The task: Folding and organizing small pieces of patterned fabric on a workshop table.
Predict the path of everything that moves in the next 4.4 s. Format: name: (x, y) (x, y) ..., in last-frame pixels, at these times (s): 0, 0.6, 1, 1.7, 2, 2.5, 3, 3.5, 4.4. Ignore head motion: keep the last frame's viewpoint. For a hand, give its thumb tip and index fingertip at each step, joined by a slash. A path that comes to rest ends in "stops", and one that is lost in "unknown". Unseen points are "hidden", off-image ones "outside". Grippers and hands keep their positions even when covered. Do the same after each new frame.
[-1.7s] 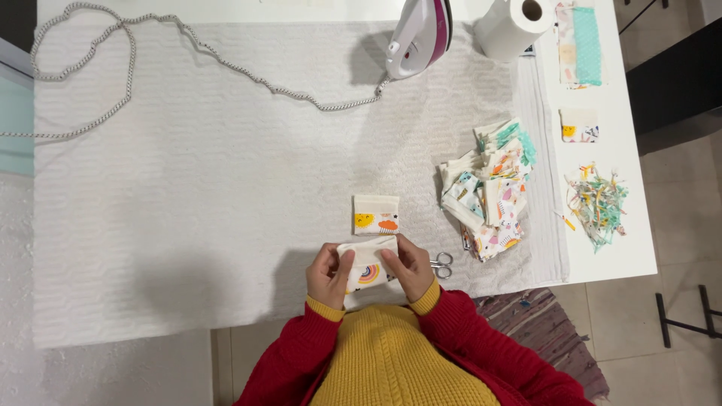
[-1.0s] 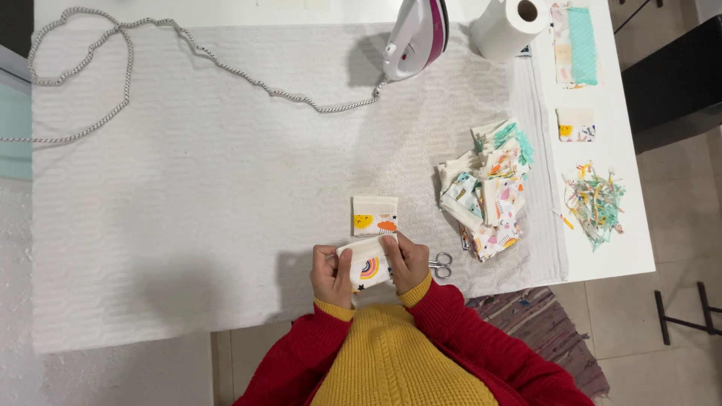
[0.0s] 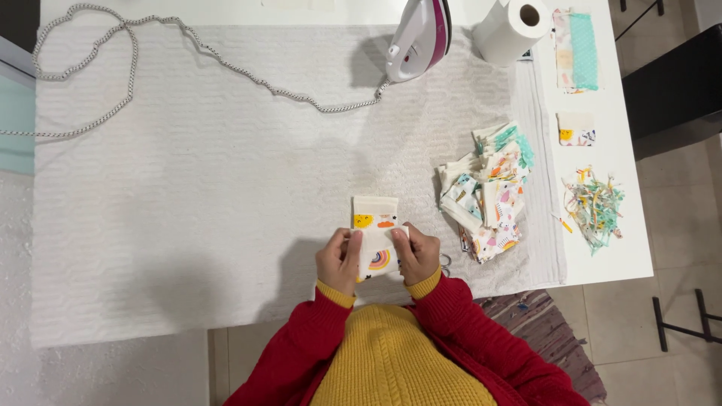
fabric pouch with rainbow and lettering: (377, 253) (374, 228) (370, 233) (379, 251) (372, 213) (373, 180) stops
fabric pouch with sun and orange cloud: (375, 213) (375, 213) (375, 213) (375, 213) (375, 213) (375, 213) (381, 205) (386, 209) (407, 226)
left hand: (360, 235)/(365, 242) (377, 250)/(371, 225) (347, 237)/(357, 224) (362, 230)/(356, 238) (354, 196)/(348, 198) (352, 188)/(373, 169) (368, 210)/(355, 200) (381, 226)/(362, 204) (385, 228)/(386, 226)
right hand: (396, 231)/(389, 241) (387, 233)/(385, 226) (411, 218)/(406, 210) (397, 232)/(402, 244) (386, 195)/(392, 204) (383, 181)/(379, 158) (413, 197)/(410, 187) (398, 221)/(394, 219) (430, 222)/(422, 228)

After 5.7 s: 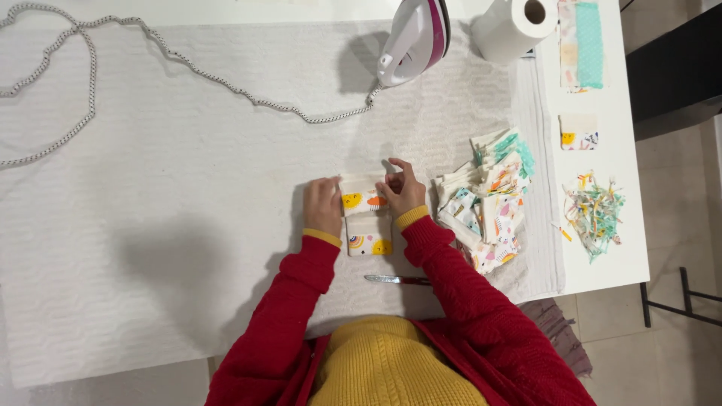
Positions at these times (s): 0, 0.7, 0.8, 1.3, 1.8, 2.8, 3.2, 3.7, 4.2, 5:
fabric pouch with rainbow and sun: (369, 236) (365, 234) (367, 238) (353, 199) (358, 189) stops
fabric pouch with pink shapes and dashes: (501, 219) (501, 219) (501, 219) (501, 219) (501, 209) (390, 282) (415, 282) (435, 258) (464, 262) (469, 266)
left hand: (337, 196)/(335, 181) (338, 220)/(339, 195) (342, 234)/(340, 215) (339, 194)/(320, 174) (385, 230)/(381, 210) (392, 267)/(384, 272) (401, 268)/(413, 260) (411, 248)/(420, 246) (443, 248)/(457, 263) (462, 275)/(477, 286)
right hand: (378, 185)/(391, 162) (376, 232)/(390, 216) (378, 231)/(388, 219) (365, 194)/(376, 189) (481, 214)/(491, 216) (396, 286)/(403, 280) (423, 270)/(433, 266) (445, 260)/(441, 251) (483, 255)/(459, 261) (472, 239)/(456, 257)

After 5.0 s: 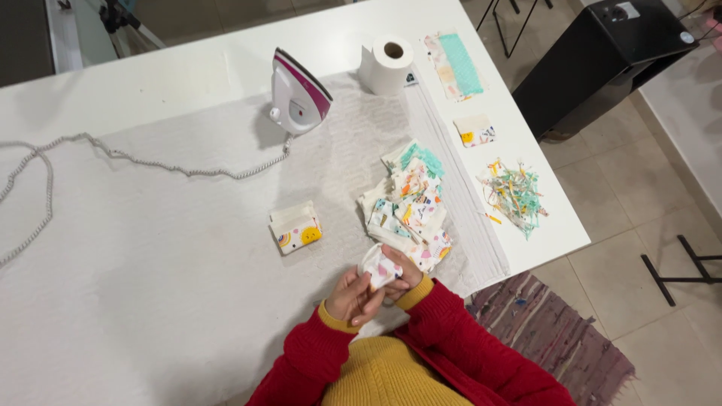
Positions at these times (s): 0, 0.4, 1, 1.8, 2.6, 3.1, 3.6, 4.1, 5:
fabric pouch with pink shapes and dashes: (380, 267) (379, 272) (376, 279) (363, 293) (356, 315) (355, 292) (346, 265) (343, 284) (340, 280)
left hand: (363, 273)/(382, 281) (365, 280)/(392, 284) (345, 268)/(369, 271) (348, 286)/(348, 274) (336, 297)/(343, 287) (333, 271)/(348, 263) (323, 273)/(330, 252) (344, 279)/(339, 260) (319, 264)/(318, 259)
right hand: (390, 245)/(380, 266) (387, 247)/(380, 267) (396, 252)/(383, 277) (388, 267)/(384, 292) (381, 294)/(385, 302) (370, 274)/(365, 285) (363, 271)/(359, 254) (360, 272)/(363, 264) (361, 269)/(363, 266)

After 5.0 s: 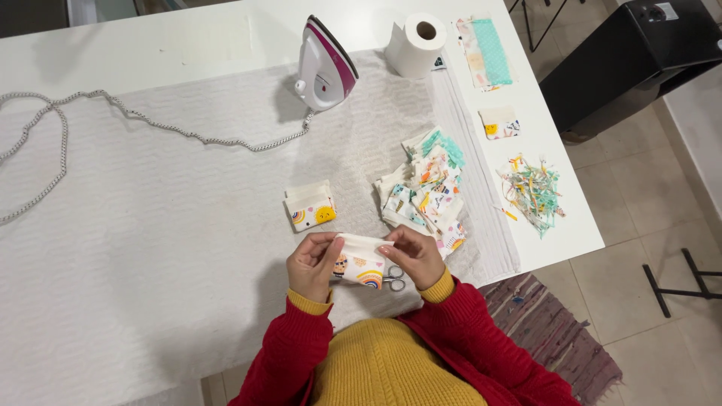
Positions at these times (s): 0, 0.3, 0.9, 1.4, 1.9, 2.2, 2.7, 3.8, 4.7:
fabric pouch with pink shapes and dashes: (360, 261) (362, 246) (341, 244) (316, 200) (310, 202) stops
fabric pouch with lettering and orange cloud: (439, 203) (439, 203) (439, 203) (439, 203) (434, 201) (439, 213) (413, 224) (373, 252) (386, 263)
left hand: (339, 243)/(338, 237) (329, 242)/(323, 231) (315, 238)/(329, 232) (309, 209)/(308, 185) (343, 218)/(327, 186) (375, 233)/(363, 203) (399, 249)/(400, 241) (376, 242)/(358, 252) (372, 263)/(383, 269)
right hand: (381, 251)/(383, 249) (382, 242)/(387, 224) (359, 234)/(356, 229) (320, 198)/(327, 201) (417, 205)/(432, 196) (437, 205)/(442, 207) (431, 212)/(428, 218) (372, 271)/(375, 256) (390, 261)/(385, 247)

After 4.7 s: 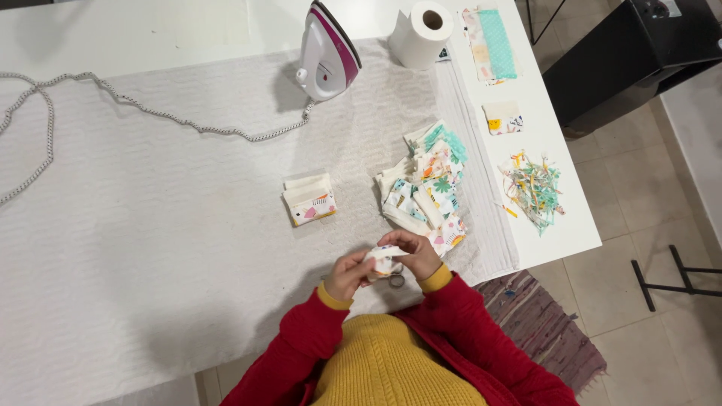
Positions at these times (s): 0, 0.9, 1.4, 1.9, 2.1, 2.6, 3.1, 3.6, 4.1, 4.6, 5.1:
fabric pouch with lettering and orange cloud: (384, 259) (380, 261) (379, 260) (371, 265) (369, 264) (375, 259) (366, 267) (368, 252) (374, 275) (364, 269) (365, 275)
left hand: (369, 259)/(381, 266) (365, 273)/(386, 279) (359, 262)/(379, 275) (343, 251)/(357, 266) (339, 247)/(354, 261) (340, 249)/(363, 264) (332, 244)/(351, 249) (361, 254)/(362, 243) (368, 265)/(361, 247) (357, 258)/(362, 245) (336, 240)/(343, 230)
right hand: (388, 258)/(383, 244) (386, 242)/(381, 266) (390, 239)/(381, 260) (395, 249)/(379, 282) (399, 261)/(375, 270) (394, 240)/(390, 268) (382, 262)/(370, 270) (375, 247)/(381, 231) (379, 250)/(381, 257) (373, 262)/(375, 248) (376, 262)/(370, 263)

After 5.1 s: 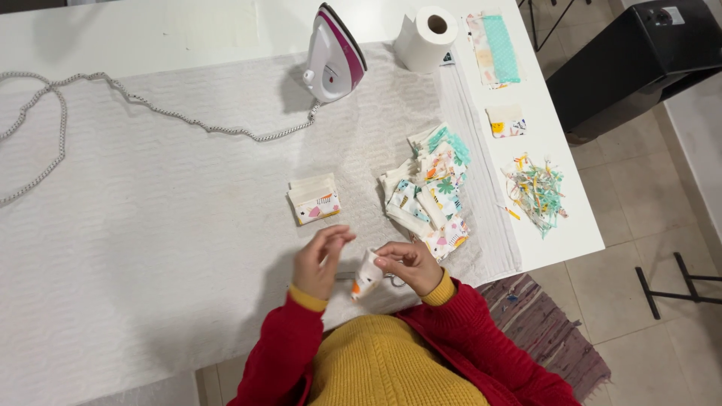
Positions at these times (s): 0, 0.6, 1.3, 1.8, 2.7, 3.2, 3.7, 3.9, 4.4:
fabric pouch with lettering and orange cloud: (368, 275) (357, 258) (359, 256) (356, 253) (316, 195) stops
fabric pouch with pink and orange print: (448, 237) (448, 237) (448, 237) (448, 237) (448, 237) (449, 233) (450, 229) (451, 235) (465, 241)
fabric pouch with teal print: (408, 208) (408, 208) (408, 208) (408, 208) (408, 208) (408, 208) (408, 208) (408, 208) (420, 227)
left hand: (339, 240)/(347, 230) (335, 249)/(350, 247) (345, 241)/(348, 244) (338, 240)/(332, 245) (311, 197)/(308, 176) (353, 212)/(334, 181) (358, 221)/(348, 192) (388, 249)/(388, 224) (408, 234)/(388, 214)
right hand: (379, 262)/(373, 263) (383, 258)/(378, 250) (377, 243)/(369, 247) (365, 235)/(370, 238) (317, 183)/(331, 182) (421, 201)/(424, 195) (430, 241)/(436, 237) (457, 239)/(457, 239) (473, 213)/(474, 205)

